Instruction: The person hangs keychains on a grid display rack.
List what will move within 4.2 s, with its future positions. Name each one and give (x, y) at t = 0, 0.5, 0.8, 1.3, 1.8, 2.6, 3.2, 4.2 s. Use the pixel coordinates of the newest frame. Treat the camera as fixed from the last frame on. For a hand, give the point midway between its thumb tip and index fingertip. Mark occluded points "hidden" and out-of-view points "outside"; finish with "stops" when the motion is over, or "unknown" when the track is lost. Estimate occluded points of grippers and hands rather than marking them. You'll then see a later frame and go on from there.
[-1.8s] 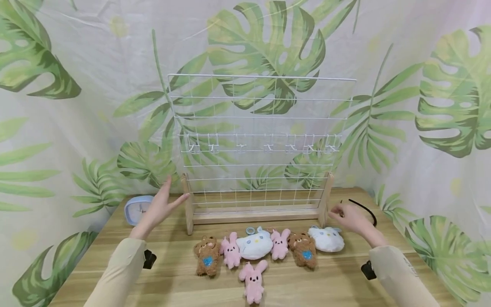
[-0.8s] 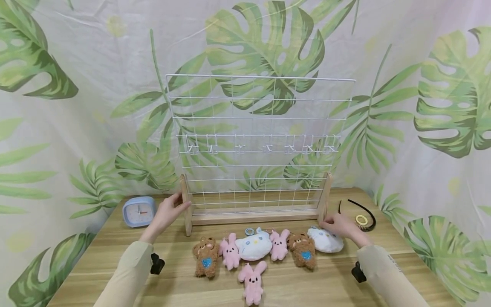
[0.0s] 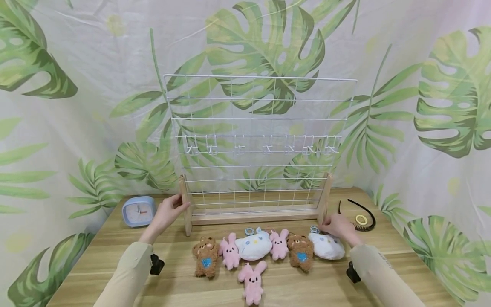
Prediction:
white cat plush keychain: (327, 246) (325, 246) (325, 246) (328, 249) (329, 249) (329, 250) (329, 250) (329, 215)
right hand: (311, 230) (310, 229) (312, 231) (313, 231) (317, 232) (316, 234) (318, 230) (326, 185)

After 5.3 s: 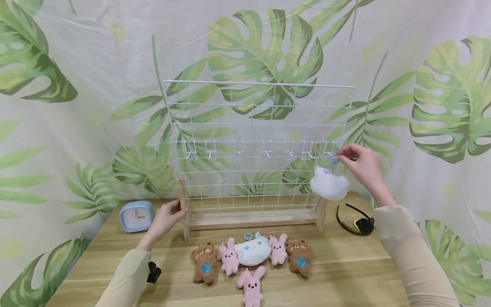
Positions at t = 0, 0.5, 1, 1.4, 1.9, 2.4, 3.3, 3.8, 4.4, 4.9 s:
brown bear plush keychain: (300, 257) (300, 257) (300, 257) (300, 257) (300, 257) (300, 257) (301, 257) (305, 258) (300, 212) (310, 183)
right hand: (327, 155) (325, 154) (331, 164) (311, 204) (285, 232) (285, 236) (288, 229) (293, 228) (298, 189) (307, 156)

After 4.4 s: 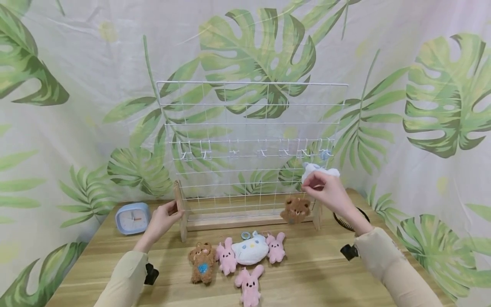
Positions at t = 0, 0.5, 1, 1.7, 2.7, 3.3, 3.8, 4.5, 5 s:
brown bear plush keychain: (296, 210) (305, 181) (303, 180) (299, 180) stops
pink bunny plush keychain: (275, 248) (275, 248) (275, 248) (275, 248) (275, 248) (275, 249) (275, 249) (279, 249) (277, 214)
right hand: (294, 187) (302, 154) (300, 153) (299, 166) (262, 229) (265, 231) (267, 228) (276, 219) (276, 184)

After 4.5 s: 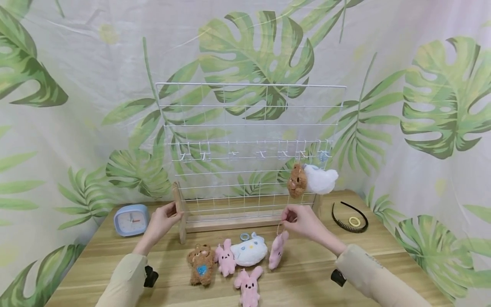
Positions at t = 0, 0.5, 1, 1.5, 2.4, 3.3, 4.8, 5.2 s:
pink bunny plush keychain: (278, 250) (277, 215) (284, 182) (280, 180) stops
right hand: (275, 220) (275, 185) (280, 153) (278, 150) (260, 197) (238, 233) (240, 234) (242, 235)

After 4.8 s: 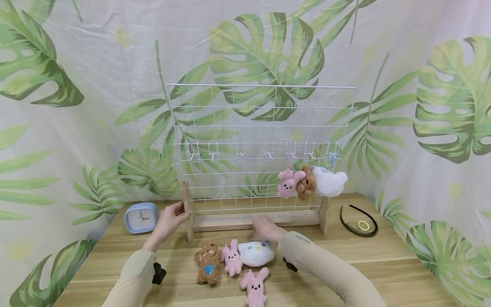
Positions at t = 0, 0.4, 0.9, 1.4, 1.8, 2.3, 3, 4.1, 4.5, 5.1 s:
white cat plush keychain: (256, 253) (257, 253) (258, 254) (269, 232) (270, 210) (270, 188) (265, 181) stops
right hand: (247, 234) (249, 236) (251, 227) (257, 215) (262, 187) (264, 159) (260, 154) (238, 220) (225, 231) (225, 235)

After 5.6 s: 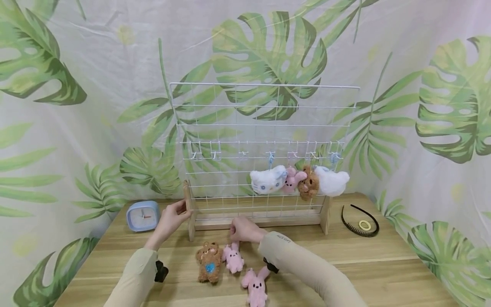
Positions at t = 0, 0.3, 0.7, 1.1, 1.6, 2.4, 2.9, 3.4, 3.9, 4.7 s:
pink bunny plush keychain: (233, 258) (233, 260) (237, 253) (244, 225) (245, 192) (244, 182) stops
right hand: (226, 236) (228, 230) (233, 220) (236, 202) (237, 165) (239, 152) (239, 164) (215, 220) (205, 237) (204, 238)

